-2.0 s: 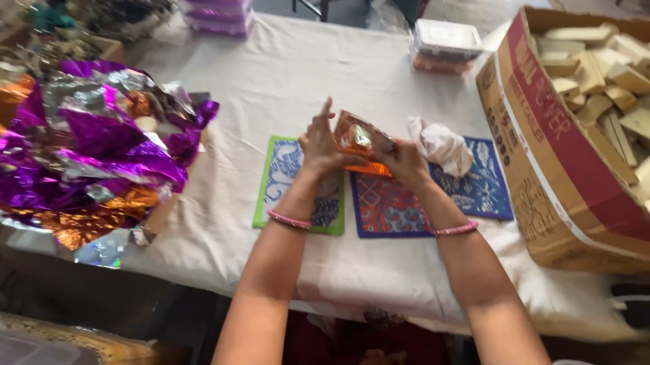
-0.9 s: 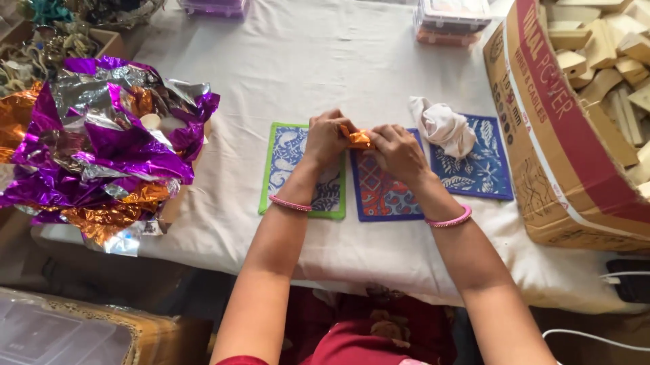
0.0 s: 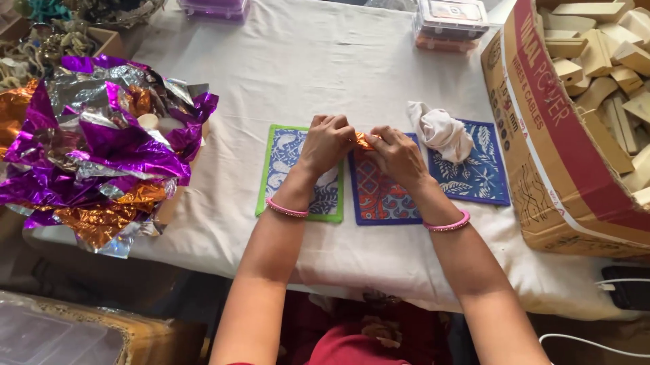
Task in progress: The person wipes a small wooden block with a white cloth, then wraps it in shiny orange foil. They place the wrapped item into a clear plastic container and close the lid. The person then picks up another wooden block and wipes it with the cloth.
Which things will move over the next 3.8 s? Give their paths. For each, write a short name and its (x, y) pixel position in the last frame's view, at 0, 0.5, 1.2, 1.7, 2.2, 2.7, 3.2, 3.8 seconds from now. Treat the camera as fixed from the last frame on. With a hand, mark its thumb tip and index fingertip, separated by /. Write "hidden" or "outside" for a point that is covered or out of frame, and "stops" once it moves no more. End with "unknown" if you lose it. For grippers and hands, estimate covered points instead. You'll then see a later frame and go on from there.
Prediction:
left hand: (358, 143)/(350, 140) (360, 139)/(358, 131) (364, 144)/(362, 137) (364, 152)/(362, 136) (368, 148)/(364, 137) (366, 143)/(363, 140) (366, 140)/(366, 121) (361, 138)/(359, 135)
right hand: (368, 153)/(366, 136) (372, 150)/(368, 136) (375, 145)/(371, 136) stops

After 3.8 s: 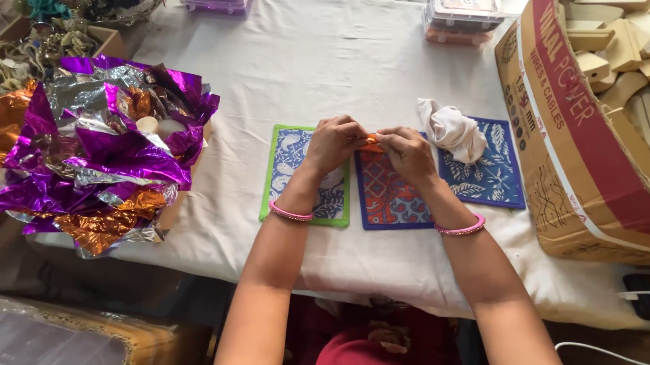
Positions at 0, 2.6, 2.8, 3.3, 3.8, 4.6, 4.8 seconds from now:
orange foil-wrapped block: (371, 143) (367, 141) (369, 140) (372, 139) (372, 136) (427, 94) (430, 96)
clear plastic container with lid: hidden hidden hidden hidden hidden (364, 136) (353, 127)
right hand: (379, 142)/(377, 137) (386, 141)/(383, 135) (386, 141)/(383, 134) (388, 141)/(385, 134) (390, 136)/(388, 129) (441, 106)/(445, 99) (442, 106)/(446, 99)

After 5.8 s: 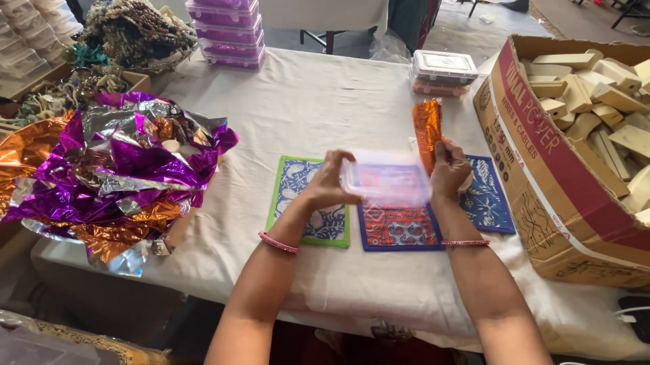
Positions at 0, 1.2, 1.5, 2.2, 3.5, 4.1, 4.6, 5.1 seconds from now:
orange foil-wrapped block: (429, 130) (362, 166) (366, 174) (367, 168) hidden (386, 109) stops
clear plastic container with lid: (386, 179) (380, 171) (377, 177) (373, 176) (387, 115) stops
small wooden block: hidden hidden hidden hidden hidden hidden (605, 141) (401, 161)
left hand: (362, 210)/(357, 164) (356, 207)/(340, 142) (354, 165)/(341, 160) (354, 178)/(354, 171) (355, 165)/(340, 176) (351, 161)/(336, 176) (351, 156)/(341, 171) (365, 151)/(359, 152)
right hand: (436, 144)/(440, 139) (381, 165)/(377, 158) (377, 170)/(374, 164) (368, 174)/(379, 171) (438, 83)/(451, 84) (648, 146)/outside (581, 168)/(606, 133) (395, 164)/(396, 138)

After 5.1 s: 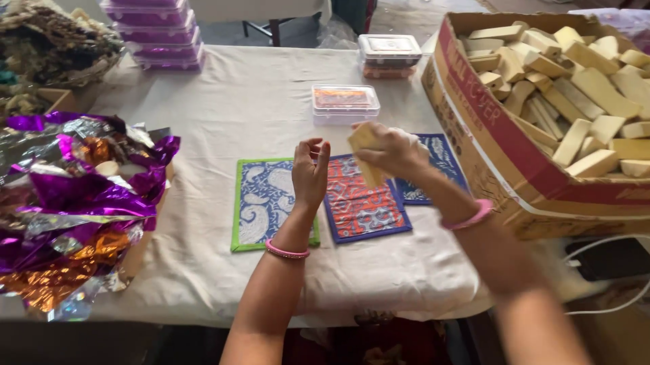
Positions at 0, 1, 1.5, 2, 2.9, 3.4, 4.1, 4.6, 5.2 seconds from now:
white cloth: (408, 145) (322, 138) (334, 136) (351, 138) (349, 149) (351, 142) (317, 154) (321, 149) (322, 148)
small wooden block: (366, 150) (311, 170) (287, 179) (295, 172) (306, 177) (317, 173) hidden hidden hidden
small wooden block: (373, 170) hidden hidden hidden hidden hidden (370, 154) (370, 154) hidden
left hand: (330, 145)/(324, 146) (337, 165)/(327, 160) (331, 160)/(319, 143) (323, 144)/(327, 134) (338, 153)/(342, 148) (341, 156)/(348, 154) (334, 153)/(337, 139) (320, 145)/(324, 133) (333, 154)/(338, 145)
right hand: (360, 154)/(358, 128) (328, 152)/(326, 134) (345, 153)/(339, 131) (348, 146)/(352, 132) (346, 143)/(346, 133) (344, 144)/(348, 128) (330, 166)/(331, 142) (332, 161)/(331, 143) (320, 177)/(320, 146)

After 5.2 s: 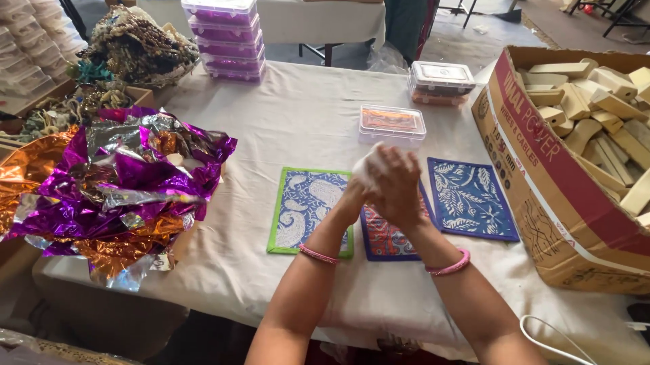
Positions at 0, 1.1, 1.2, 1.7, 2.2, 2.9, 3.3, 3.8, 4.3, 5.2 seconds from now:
white cloth: (370, 165) (406, 173) (406, 172) (375, 159) (396, 155) (337, 173) (382, 163) (401, 162) (395, 166) (369, 170)
small wooden block: hidden (389, 182) (356, 195) stops
small wooden block: hidden hidden hidden hidden (387, 190) (347, 152) (375, 197) (384, 189) (389, 192) (383, 159)
left hand: (377, 173)/(382, 165) (387, 184)/(384, 174) (391, 187)/(390, 181) (362, 159)/(381, 159) (391, 171)/(391, 162) (360, 161)/(367, 152) (381, 175)/(390, 168) (385, 169)/(394, 163) (390, 173)/(396, 166) (366, 162)/(379, 155)
right hand: (363, 192)/(367, 164) (399, 179)/(408, 162) (399, 177)/(407, 162) (375, 173)/(375, 158) (408, 164)/(409, 152) (359, 188)/(360, 168) (387, 169)/(392, 150) (400, 162)/(399, 158) (400, 166)/(400, 151) (354, 197)/(358, 168)

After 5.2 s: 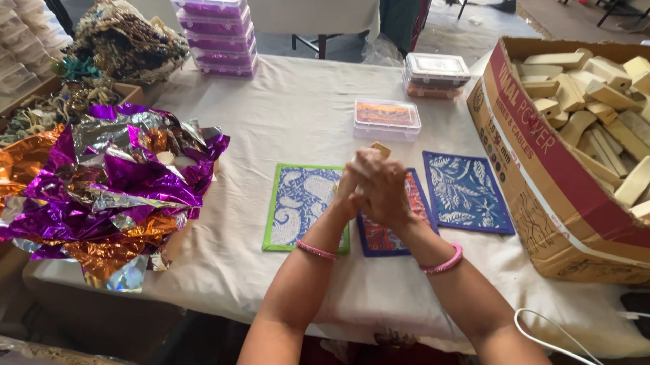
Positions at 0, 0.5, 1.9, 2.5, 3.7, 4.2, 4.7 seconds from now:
white cloth: (366, 164) (372, 153) (365, 164) (361, 176) (379, 184) (384, 219) (395, 161)
small wooden block: (338, 188) hidden hidden hidden (353, 175) (370, 189) hidden
small wooden block: (379, 153) hidden hidden (396, 174) (361, 180) (375, 188) hidden
left hand: (362, 156)/(374, 148) (360, 156)/(371, 144) (376, 169)/(383, 159) (371, 169)/(378, 166) (355, 155)/(352, 158) (369, 162)/(374, 149) (391, 185)/(381, 155)
right hand: (350, 191)/(354, 162) (363, 173)/(370, 148) (358, 181)/(360, 154) (343, 214)/(342, 185) (369, 177)/(373, 168) (377, 169)/(380, 147) (397, 167)/(405, 155)

